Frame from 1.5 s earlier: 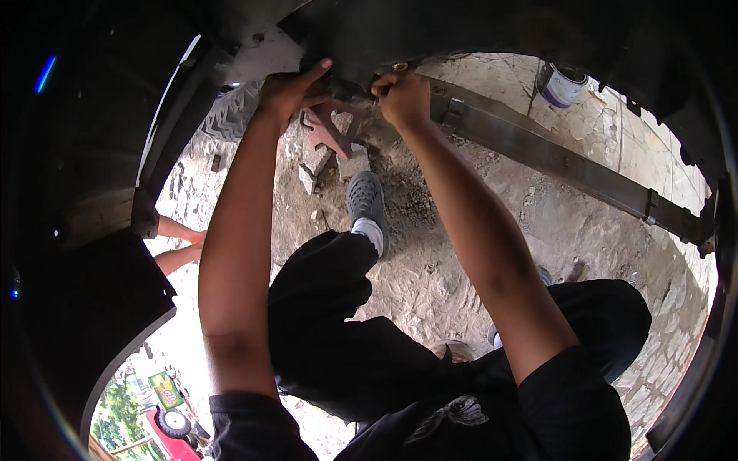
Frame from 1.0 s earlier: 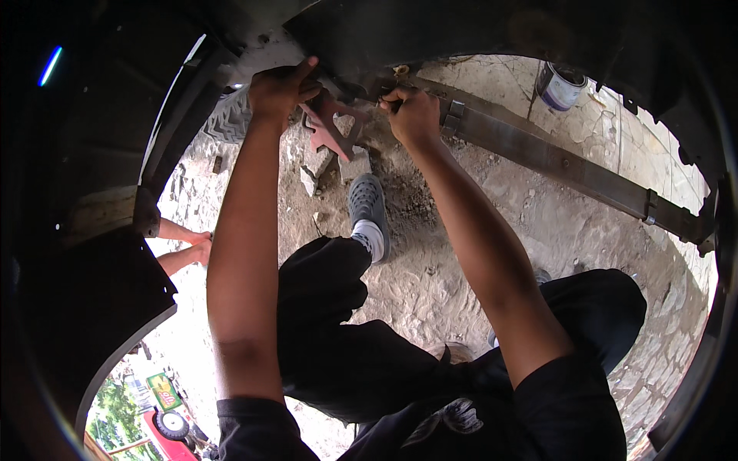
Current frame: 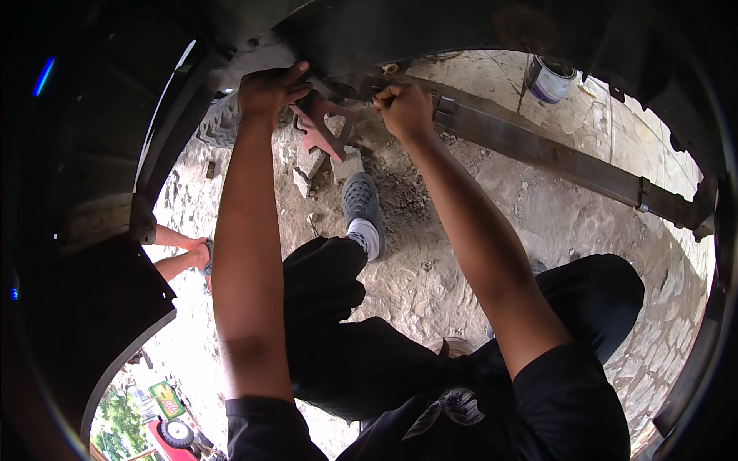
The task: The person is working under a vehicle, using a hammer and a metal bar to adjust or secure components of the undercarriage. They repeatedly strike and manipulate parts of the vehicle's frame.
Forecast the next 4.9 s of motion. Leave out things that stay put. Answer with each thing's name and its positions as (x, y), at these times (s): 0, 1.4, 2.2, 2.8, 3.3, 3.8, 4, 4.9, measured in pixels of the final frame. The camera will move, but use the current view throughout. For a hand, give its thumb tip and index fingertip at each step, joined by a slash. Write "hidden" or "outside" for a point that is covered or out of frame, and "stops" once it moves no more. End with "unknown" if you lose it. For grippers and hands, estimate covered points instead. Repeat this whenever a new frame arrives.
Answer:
right hand: (383, 97)/(378, 94) (378, 70)/(376, 69) (384, 72)/(379, 73) (378, 72)/(377, 70) (380, 77)/(378, 76) (380, 79)/(377, 78) (382, 71)/(379, 70) (381, 72)/(383, 69)

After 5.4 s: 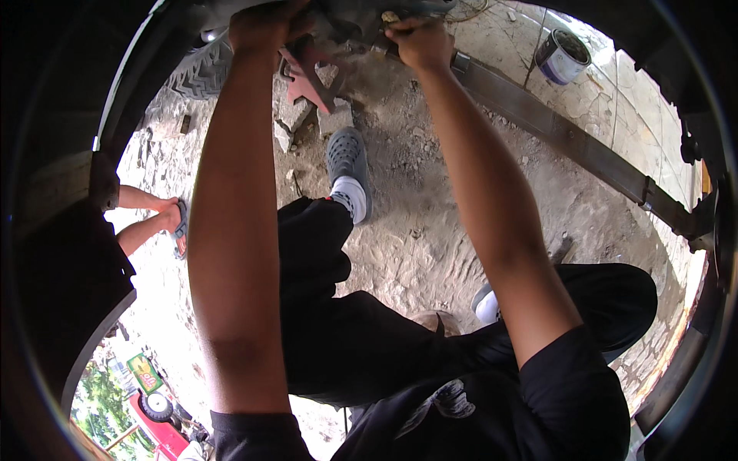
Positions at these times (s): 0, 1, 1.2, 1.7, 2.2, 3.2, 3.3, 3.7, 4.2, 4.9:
small brown sandpaper piece: hidden hidden (428, 70) (472, 134) (514, 132) hidden hidden hidden hidden hidden
left hand: outside/(293, 8) outside/(288, 8) outside/(292, 8) (349, 40)/(321, 49) (408, 152)/(382, 118) (369, 44)/(358, 55) (369, 46)/(359, 59) (385, 61)/(371, 74) (383, 81)/(365, 89) (380, 100)/(362, 106)
right hand: (377, 31)/(388, 28) (378, 25)/(380, 23) (418, 61)/(421, 56) (460, 125)/(466, 119) (496, 117)/(498, 109) (400, 32)/(400, 31) (397, 37)/(399, 36) (399, 32)/(400, 31) (397, 40)/(396, 40) (397, 50)/(394, 46)

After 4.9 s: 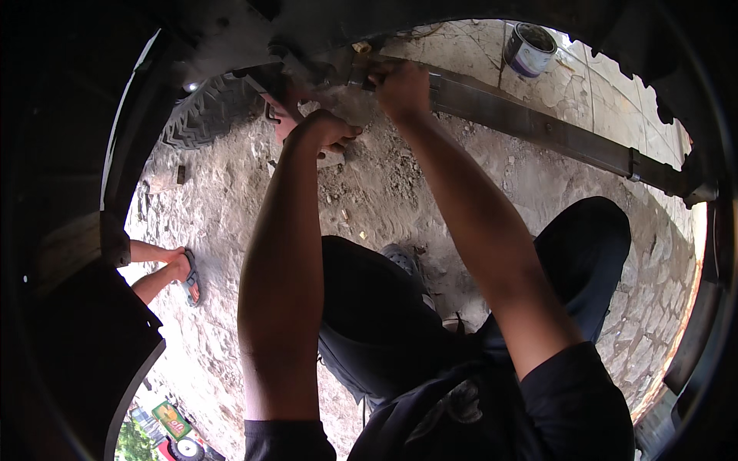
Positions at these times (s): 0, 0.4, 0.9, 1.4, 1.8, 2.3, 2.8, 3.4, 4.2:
small brown sandpaper piece: hidden hidden (460, 140) (452, 95) (451, 100) (445, 91) (441, 96) (447, 92) (431, 94)
left hand: (366, 132)/(350, 140) (370, 144)/(359, 145) (417, 138)/(399, 142) (424, 139)/(403, 142) (429, 143)/(412, 142) (414, 142)/(397, 141) (408, 146)/(394, 142) (404, 150)/(388, 144) (417, 144)/(399, 140)
right hand: (373, 82)/(370, 78) (371, 104)/(373, 108) (448, 130)/(449, 123) (441, 94)/(441, 88) (444, 98)/(437, 90) (439, 93)/(434, 86) (436, 94)/(434, 85) (441, 93)/(442, 85) (426, 88)/(424, 79)

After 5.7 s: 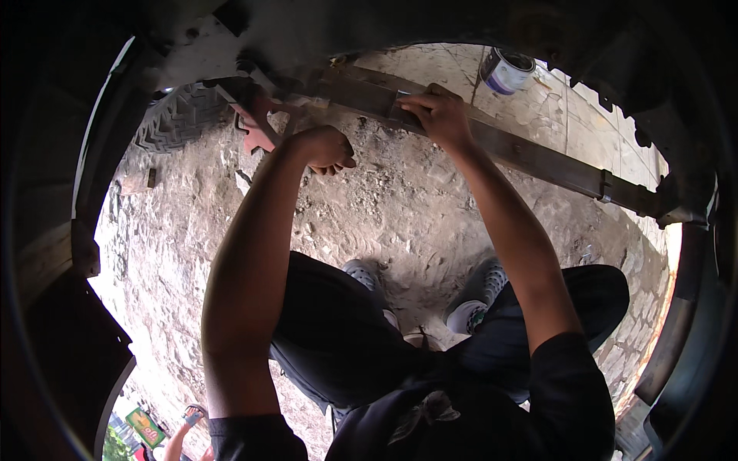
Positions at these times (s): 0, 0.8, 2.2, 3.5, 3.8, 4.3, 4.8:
small brown sandpaper piece: (413, 111) (415, 109) (451, 108) hidden hidden hidden hidden
left hand: (354, 167)/(349, 159) (345, 165)/(343, 153) (348, 167)/(340, 156) (348, 166)/(333, 169) (362, 160)/(345, 160) (361, 154)/(338, 155) (335, 171)/(323, 172)
right hand: (403, 105)/(400, 97) (403, 104)/(401, 97) (437, 99)/(437, 98) (405, 97)/(405, 95) (410, 94)/(408, 92) (401, 118)/(400, 109) (400, 118)/(402, 110)

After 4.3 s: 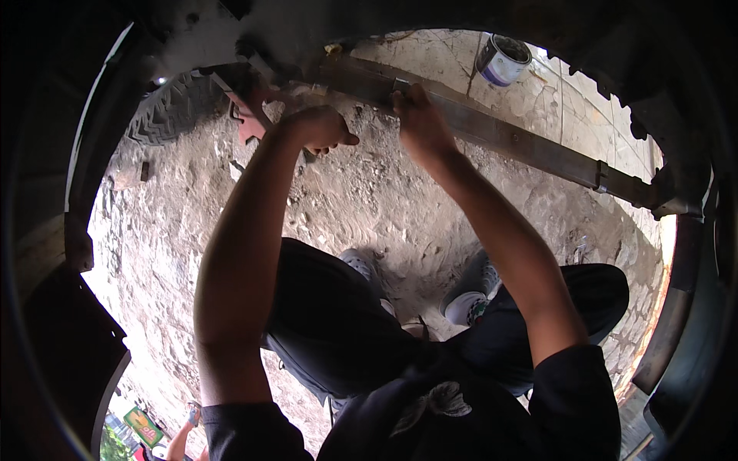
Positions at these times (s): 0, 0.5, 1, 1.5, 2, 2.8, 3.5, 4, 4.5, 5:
small brown sandpaper piece: hidden hidden (405, 161) (469, 213) (558, 223) (594, 235) (581, 252) (614, 208) hidden hidden
folded dark sandpaper piece: hidden hidden hidden (432, 146) (583, 188) (591, 208) (582, 226) (580, 190) (580, 181) (579, 171)
left hand: (360, 145)/(336, 145) (333, 161)/(320, 163) (327, 161)/(319, 162) (460, 170)/(434, 159) (588, 219)/(567, 195) (591, 226)/(588, 216) (589, 238)/(585, 232) (589, 205)/(576, 199) (589, 195)/(579, 192) (587, 184)/(577, 181)
right hand: (400, 108)/(399, 100) (399, 108)/(402, 100) (395, 165)/(396, 154) (484, 196)/(469, 188) (580, 222)/(575, 197) (594, 234)/(593, 228) (583, 241)/(582, 236) (613, 190)/(608, 205) (599, 170)/(613, 213) (602, 171)/(612, 212)

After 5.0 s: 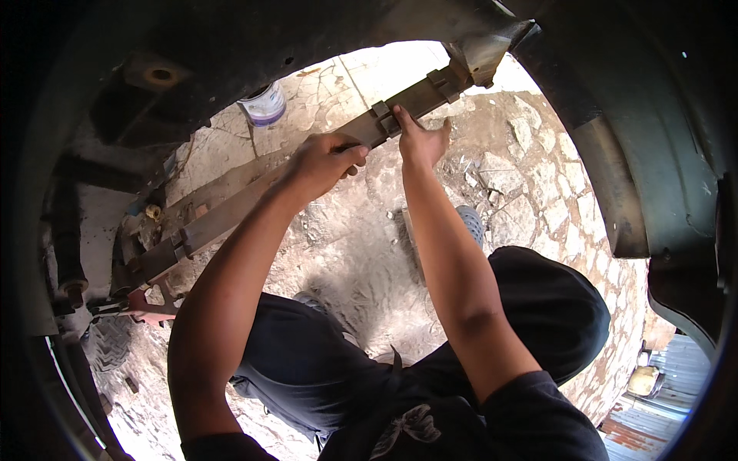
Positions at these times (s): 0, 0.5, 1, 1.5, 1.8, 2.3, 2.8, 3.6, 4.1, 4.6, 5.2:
folded dark sandpaper piece: (348, 148) (358, 158) (347, 166) (336, 169) (328, 167) (338, 181) (350, 184) (332, 184) (335, 192) (335, 196) (349, 202)
left hand: (363, 152)/(361, 154) (371, 163)/(369, 163) (362, 172)/(359, 169) (353, 174)/(349, 173) (349, 174)/(343, 172) (357, 191)/(349, 177) (373, 197)/(360, 181) (359, 196)/(346, 181) (358, 206)/(345, 189) (357, 212)/(344, 193) (370, 218)/(356, 199)
right hand: (393, 107)/(450, 123) (391, 102)/(437, 115) (389, 95)/(439, 108) (394, 94)/(450, 111) (401, 112)/(456, 124) (407, 98)/(459, 122) (420, 96)/(464, 123) (424, 93)/(477, 120) (427, 96)/(484, 113) (425, 93)/(480, 110) (415, 84)/(455, 99)

